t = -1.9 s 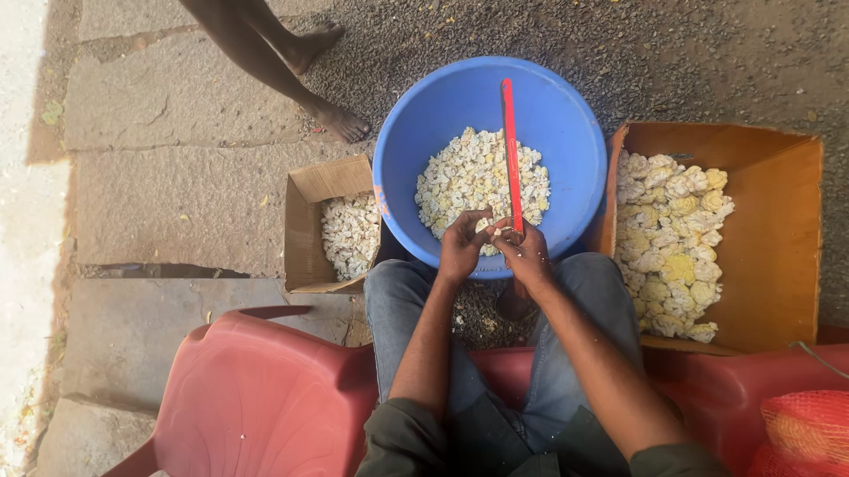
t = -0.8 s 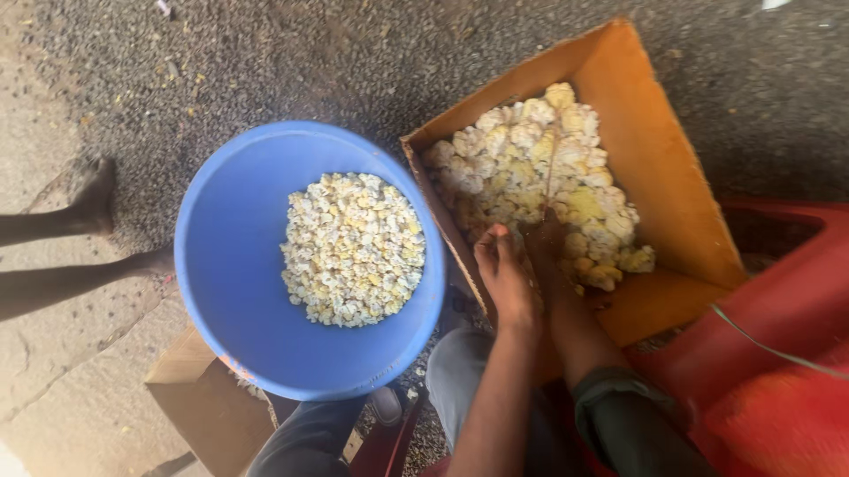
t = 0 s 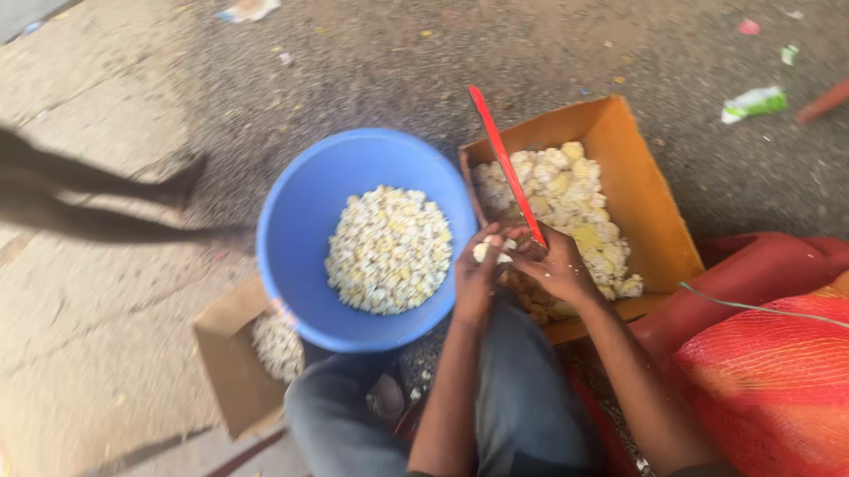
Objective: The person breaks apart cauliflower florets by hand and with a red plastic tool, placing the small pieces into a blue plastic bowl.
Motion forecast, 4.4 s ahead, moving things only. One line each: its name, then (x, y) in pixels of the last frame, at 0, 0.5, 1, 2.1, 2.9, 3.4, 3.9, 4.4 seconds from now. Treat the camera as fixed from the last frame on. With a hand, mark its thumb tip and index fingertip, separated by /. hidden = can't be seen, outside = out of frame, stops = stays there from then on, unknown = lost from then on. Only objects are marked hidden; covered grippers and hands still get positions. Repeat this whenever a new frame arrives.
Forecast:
red blade knife: (509, 170) (334, 318) (355, 294) (235, 254) (576, 181) (574, 181) (569, 179) (302, 309)
cauliflower floret: (492, 249) (340, 326) (339, 319) hidden hidden hidden hidden hidden
cauliflower floret: hidden hidden hidden hidden hidden hidden (505, 223) (345, 324)
left hand: (493, 241)/(495, 229) (305, 324)/(334, 304) (336, 307)/(344, 309) (276, 329)/(308, 298) (529, 230)/(532, 235) (536, 225)/(540, 231) (510, 218)/(512, 210) (313, 313)/(350, 304)
right hand: (511, 256)/(515, 242) (374, 364)/(398, 361) (393, 345)/(406, 335) (282, 333)/(279, 288) (562, 234)/(570, 228) (559, 217)/(572, 218) (536, 249)/(533, 240) (374, 354)/(389, 345)

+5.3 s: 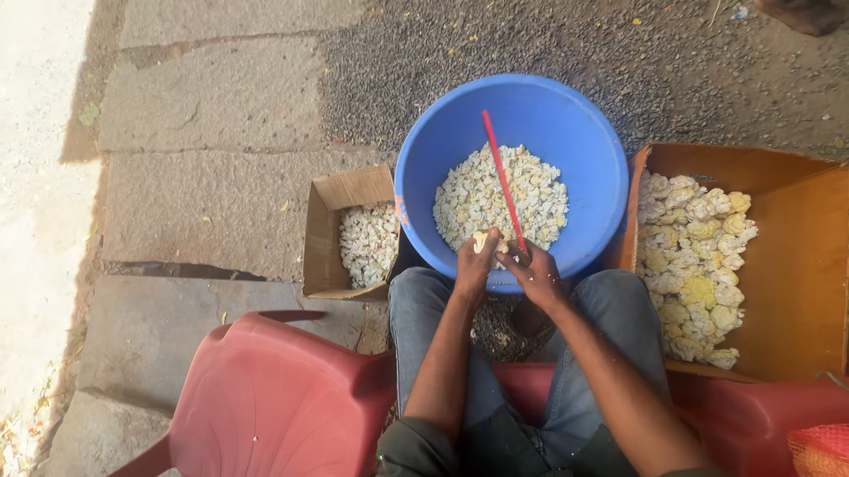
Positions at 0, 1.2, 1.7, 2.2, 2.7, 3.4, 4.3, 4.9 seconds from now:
red blade knife: (505, 188) (478, 231) (527, 189) (510, 197) (506, 195) (459, 224) (521, 194) (416, 136)
cauliflower floret: (491, 244) (478, 251) (498, 246) (486, 252) (471, 246) (472, 243) (502, 257) (509, 249)
left hand: (493, 233)/(500, 235) (492, 237)/(490, 237) (494, 238)/(500, 231) (475, 236)/(479, 226) (476, 228)/(482, 233) (489, 230)/(487, 239) (495, 239)/(512, 227) (476, 225)/(476, 216)
right hand: (501, 258)/(505, 252) (500, 283)/(512, 292) (506, 261)/(511, 256) (498, 261)/(501, 246) (503, 255)/(500, 263) (486, 280)/(490, 279) (498, 256)/(502, 251) (442, 219)/(446, 193)

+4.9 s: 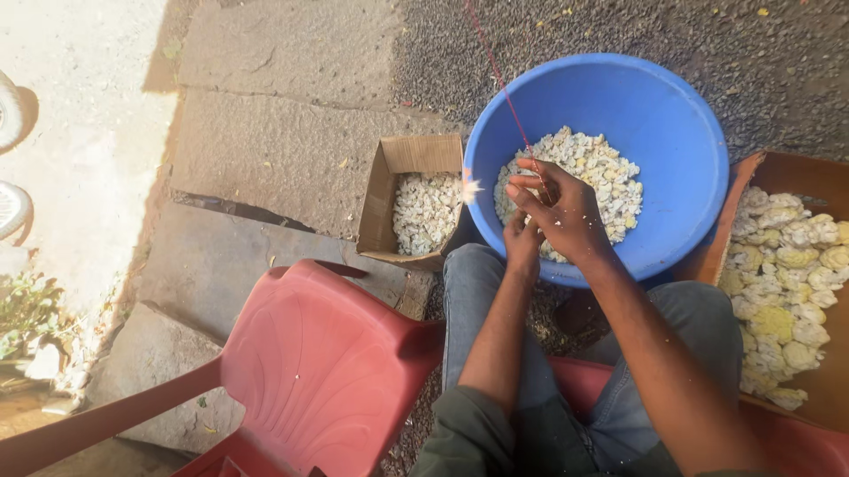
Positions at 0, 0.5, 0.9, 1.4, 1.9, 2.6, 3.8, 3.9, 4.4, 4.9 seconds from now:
red blade knife: (511, 106) (599, 176) (619, 165) (842, 178) (823, 228) (809, 265) (515, 203) (524, 200) (581, 188) (609, 185)
blue plastic bowl: (596, 170) (596, 170) (596, 170) (567, 210) (582, 201) stops
cauliflower floret: hidden hidden hidden hidden hidden (726, 266) (539, 226) (544, 225) hidden hidden
left hand: (540, 213)/(541, 204) (580, 246)/(580, 227) (571, 238)/(542, 211) (553, 310)/(553, 310) (692, 218)/(690, 218) (736, 229)/(744, 223) (551, 210)/(550, 221) (539, 208)/(547, 213) (455, 193)/(453, 185) (431, 195)/(452, 191)
right hand: (521, 199)/(528, 173) (582, 252)/(590, 235) (594, 232)/(612, 218) (753, 259)/(775, 236) (710, 280)/(707, 289) (722, 270)/(714, 277) (536, 273)/(542, 277) (537, 270)/(544, 281) (572, 249)/(568, 265) (589, 243)/(580, 258)

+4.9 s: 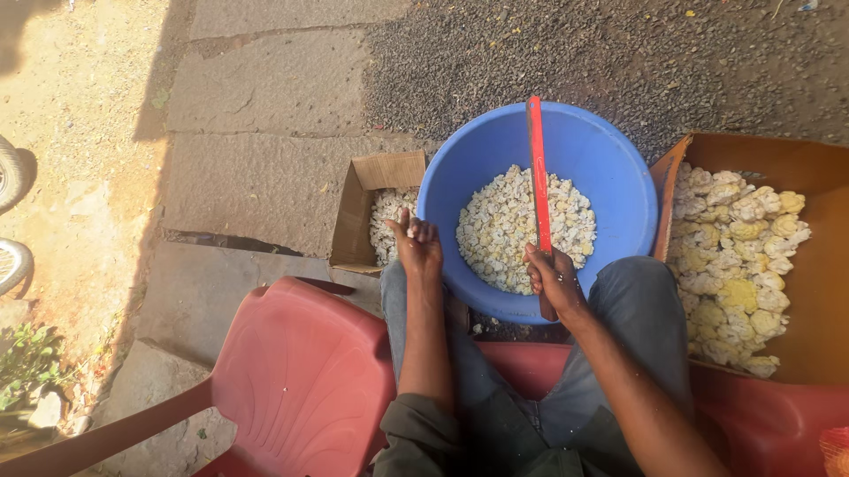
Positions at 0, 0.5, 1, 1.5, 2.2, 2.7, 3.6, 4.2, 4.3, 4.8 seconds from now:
red blade knife: (541, 192) (537, 187) (759, 227) (653, 261) (716, 177) (478, 217) (534, 202) (538, 208) (536, 209) (492, 214)
cauliflower floret: hidden hidden hidden hidden (643, 249) (474, 235) (513, 242) (500, 231) (494, 226) (476, 229)
left hand: (391, 218)/(410, 212) (392, 205)/(407, 198) (697, 222)/(706, 228) (668, 223)/(676, 236) (638, 228)/(642, 220) (492, 224)/(489, 224) (520, 238)/(527, 228) (500, 231)/(494, 225) (493, 223)/(489, 221) (482, 219)/(475, 220)
right hand: (530, 247)/(527, 261) (525, 242)/(522, 255) (715, 276)/(709, 280) (634, 306)/(642, 314) (649, 257)/(659, 240) (500, 270)/(509, 275) (526, 248)/(517, 252) (519, 249)/(521, 259) (516, 249)/(518, 262) (503, 264)/(508, 271)

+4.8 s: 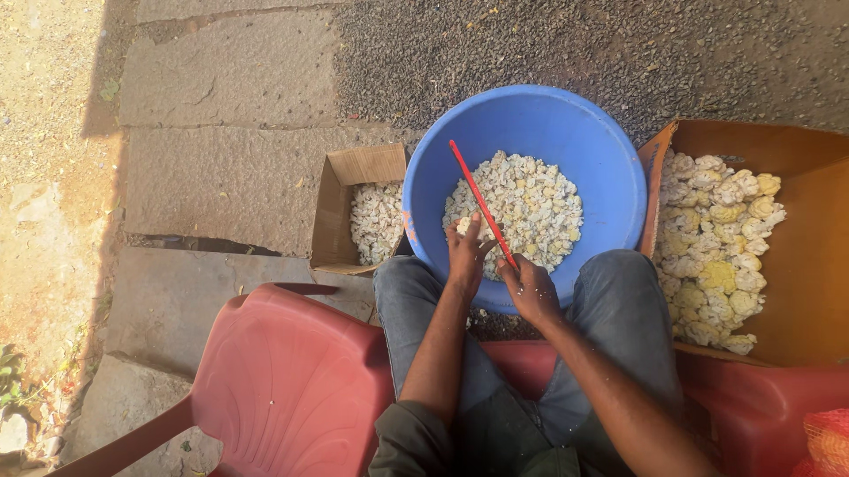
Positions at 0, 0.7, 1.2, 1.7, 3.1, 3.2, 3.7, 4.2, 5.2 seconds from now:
red blade knife: (486, 212) (492, 209) (484, 208) (529, 199) (484, 216) (486, 216) (550, 200) (534, 194) (475, 211)
cauliflower floret: (468, 227) (479, 228) (472, 226) (500, 237) (486, 239) (488, 242) (434, 215) (518, 247) (490, 229)
left hand: (475, 217)/(467, 217) (503, 226)/(480, 216) (489, 221)/(476, 215) (491, 222)/(500, 220) (510, 237)/(504, 238) (507, 236)/(508, 236) (396, 221)/(434, 199) (524, 249)/(523, 244) (499, 220)/(503, 220)
right hand: (499, 263)/(504, 270) (505, 264)/(512, 271) (499, 263)/(498, 267) (511, 257)/(510, 243) (497, 272)/(501, 282) (495, 273)/(501, 287) (537, 252)/(534, 273) (516, 261)/(523, 241) (510, 265)/(516, 264)

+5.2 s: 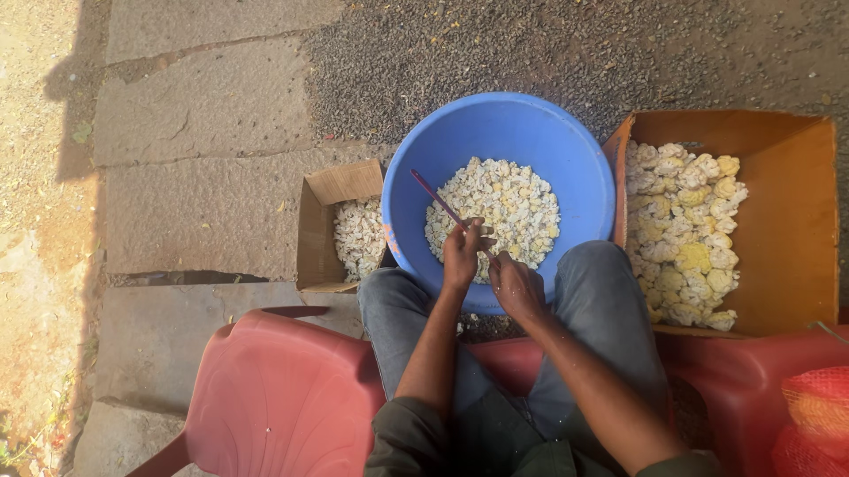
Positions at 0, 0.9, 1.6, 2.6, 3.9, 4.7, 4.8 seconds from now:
red blade knife: (454, 216) (720, 243) (695, 273) (560, 165) (465, 199) (449, 208) (449, 208)
cauliflower floret: hidden hidden hidden (483, 217) (463, 243) (462, 240) (455, 237)
left hand: (477, 223)/(482, 222) (731, 233)/(714, 224) (681, 268)/(676, 269) (460, 202)/(480, 200) (459, 226)/(466, 218) (444, 218)/(466, 221) (464, 226)/(468, 225)
right hand: (492, 265)/(498, 265) (685, 267)/(680, 273) (646, 275)/(645, 284) (535, 235)/(542, 225) (486, 258)/(483, 266) (483, 261)/(492, 260) (478, 264)/(486, 264)

